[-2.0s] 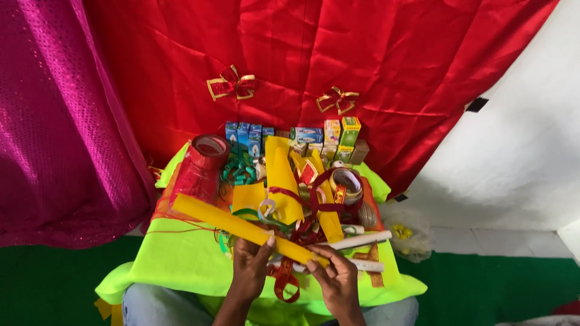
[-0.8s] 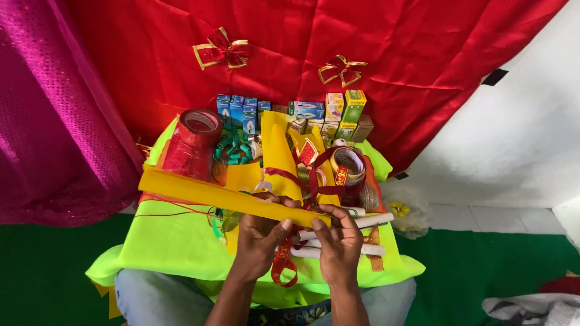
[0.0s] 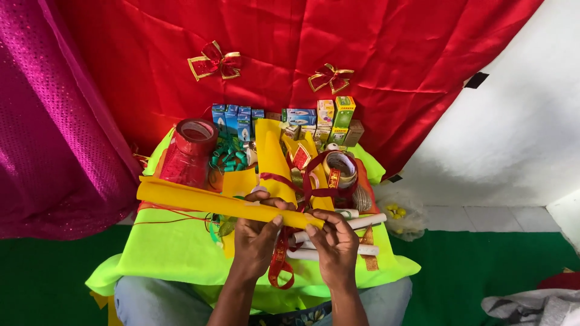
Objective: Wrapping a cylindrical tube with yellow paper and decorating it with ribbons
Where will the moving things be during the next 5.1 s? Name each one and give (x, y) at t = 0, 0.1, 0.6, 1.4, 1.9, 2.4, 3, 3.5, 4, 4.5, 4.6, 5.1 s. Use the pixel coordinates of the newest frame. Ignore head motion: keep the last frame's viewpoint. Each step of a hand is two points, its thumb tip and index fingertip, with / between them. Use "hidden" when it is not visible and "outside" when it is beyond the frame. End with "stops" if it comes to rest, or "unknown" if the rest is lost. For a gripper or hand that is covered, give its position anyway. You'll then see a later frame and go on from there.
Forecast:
yellow paper-wrapped tube: (230, 206) (227, 207) (216, 209) (207, 212) (209, 211) (212, 209) (223, 200) (246, 206) (242, 209) (243, 210) (246, 209) (250, 211)
left hand: (280, 216)/(270, 196) (279, 217)/(268, 195) (281, 219)/(269, 200) (272, 217)/(260, 197) (275, 220)/(265, 201) (275, 222)/(267, 207) (278, 211)/(279, 211) (262, 214)/(267, 196) (263, 213)/(261, 201) (270, 222)/(260, 195) (272, 221)/(276, 217) (275, 223)/(269, 204)
right hand: (309, 228)/(314, 216) (309, 230)/(315, 213) (315, 229)/(315, 216) (310, 229)/(315, 215) (303, 227)/(305, 218) (303, 230)/(303, 227) (294, 234)/(296, 225) (311, 236)/(320, 218) (282, 222)/(286, 207) (289, 220)/(287, 217) (293, 220)/(291, 218) (291, 227)/(295, 207)

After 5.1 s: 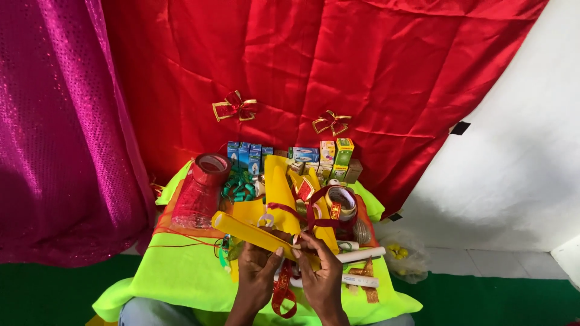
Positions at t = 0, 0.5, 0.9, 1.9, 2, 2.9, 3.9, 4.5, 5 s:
yellow paper-wrapped tube: (259, 237) (260, 237) (261, 248) (260, 247) (256, 246) (256, 251) (245, 245) (238, 248) (236, 245)
left hand: (282, 248)/(277, 231) (283, 248)/(279, 233) (282, 255)/(278, 245) (286, 249)/(281, 242) (286, 249)/(283, 244) (257, 248)/(250, 242) (288, 264)/(265, 225) (287, 269)/(271, 235) (287, 265)/(276, 246)
right hand: (296, 253)/(300, 235) (297, 254)/(295, 244) (293, 259)/(294, 261) (295, 258)/(293, 255) (291, 259)/(291, 253) (313, 276)/(324, 257) (310, 281)/(314, 266) (313, 279)/(311, 273) (305, 285)/(308, 272)

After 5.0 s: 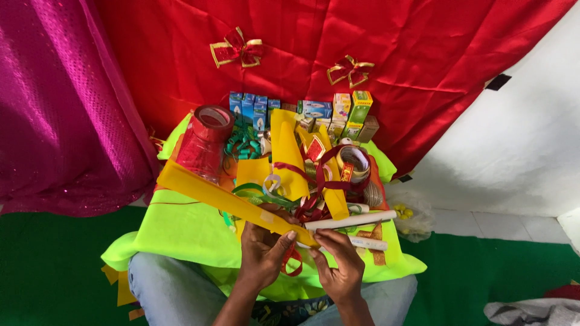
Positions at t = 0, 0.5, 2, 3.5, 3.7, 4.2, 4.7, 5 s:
yellow paper-wrapped tube: (238, 207) (254, 191) (248, 201) (214, 202) (204, 206) (208, 208) stops
red ribbon with gold print: (292, 260) (292, 260) (292, 260) (292, 260) (292, 260) (284, 256) (280, 251) (285, 244)
left hand: (294, 231)/(281, 211) (297, 222)/(279, 210) (243, 216)/(245, 187) (222, 209)/(224, 196) (209, 211)/(212, 202) (215, 216)/(220, 205) (221, 218)/(224, 206) (220, 219)/(223, 207)
right hand: (312, 250)/(316, 236) (294, 260)/(306, 237) (281, 219)/(276, 211) (330, 243)/(329, 235) (310, 243)/(309, 237) (288, 252)/(287, 245) (286, 243)/(278, 237) (297, 233)/(294, 228)

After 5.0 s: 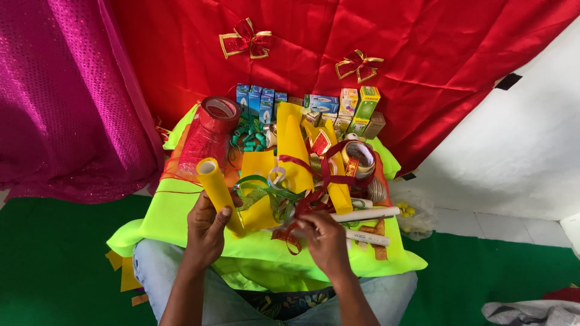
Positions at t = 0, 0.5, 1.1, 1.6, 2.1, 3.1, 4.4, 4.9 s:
yellow paper-wrapped tube: (220, 197) (224, 197) (230, 193) (229, 191) (247, 153) (175, 72) (217, 137) (216, 142)
red ribbon with gold print: (292, 234) (300, 188) (311, 114) (337, 59) (293, 127) (255, 112) (257, 152) (257, 155)
silver-white ribbon: (277, 177) (277, 177) (289, 172) (301, 147) (296, 173) (266, 171) (287, 187) (290, 188)
left hand: (228, 208)/(231, 196) (230, 209)/(234, 199) (236, 205)/(239, 197) (236, 202)/(238, 191) (251, 149)/(256, 144) (177, 65)/(188, 54) (210, 119)/(228, 109) (210, 123)/(223, 116)
right hand: (302, 225)/(299, 219) (328, 160)/(324, 157) (338, 72)/(335, 70) outside (313, 86)/(312, 83) (289, 187)/(287, 159) (287, 181)/(287, 173) (297, 177)/(295, 177)

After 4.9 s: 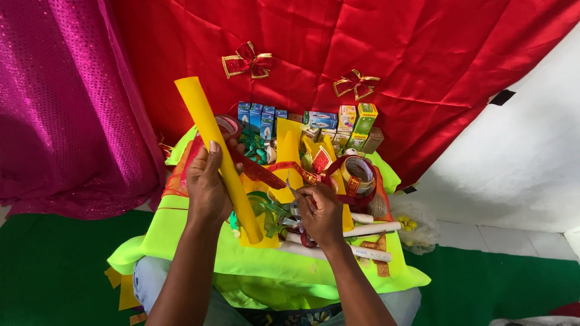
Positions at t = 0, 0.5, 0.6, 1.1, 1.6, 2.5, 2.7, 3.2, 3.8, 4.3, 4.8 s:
yellow paper-wrapped tube: (220, 160) (251, 173) (251, 173) (252, 196) (254, 216) (258, 210) (257, 211) (255, 213) (253, 214) (231, 198) (210, 180)
red ribbon with gold print: (259, 172) (273, 179) (274, 178) (270, 178) (275, 171) (277, 170) (276, 171) (273, 171) stops
silver-white ribbon: (292, 204) (282, 212) (282, 210) (293, 211) (293, 211) (288, 217) (288, 217) (287, 220) (283, 225) (285, 224) (276, 237)
left hand: (215, 142)/(227, 135) (250, 154)/(264, 148) (249, 155)/(264, 148) (252, 161)/(263, 168) (276, 190)/(275, 192) (284, 198)/(270, 197) (282, 198)/(270, 199) (277, 195)/(266, 201) (273, 194)/(265, 198) (251, 180)/(250, 179) (235, 163)/(229, 165)
right hand: (299, 193)/(297, 193) (287, 209)/(283, 187) (283, 212)/(279, 195) (303, 196)/(302, 196) (302, 194)/(302, 192) (293, 215)/(292, 212) (292, 215)/(290, 212) (290, 219)/(288, 215) (288, 221)/(286, 217) (295, 214)/(291, 208) (311, 184)/(304, 181)

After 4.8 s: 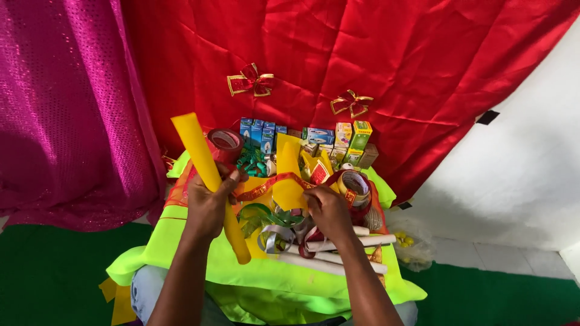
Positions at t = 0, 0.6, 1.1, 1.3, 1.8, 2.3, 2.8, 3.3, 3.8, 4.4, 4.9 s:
yellow paper-wrapped tube: (214, 188) (234, 205) (245, 214) (248, 215) (250, 216) (249, 215) (266, 204) (266, 194) (252, 183) (250, 218) (263, 240)
red ribbon with gold print: (270, 184) (283, 175) (284, 175) (285, 176) (285, 179) (284, 179) (293, 168) (285, 166) (282, 167) (289, 193) (286, 199)
left hand: (238, 172)/(231, 174) (255, 189)/(251, 185) (264, 198)/(262, 195) (269, 199)/(267, 196) (270, 201)/(269, 197) (270, 199)/(268, 196) (295, 191)/(288, 176) (286, 180)/(281, 185) (269, 162)/(267, 166) (268, 188)/(273, 184) (286, 224)/(294, 213)
right hand: (308, 195)/(302, 192) (317, 210)/(311, 202) (323, 206)/(314, 197) (318, 220)/(308, 205) (323, 202)/(313, 203) (316, 196)/(311, 195) (301, 160)/(294, 158) (308, 170)/(307, 158) (284, 216)/(283, 209) (341, 200)/(343, 194) (296, 212)/(314, 184)

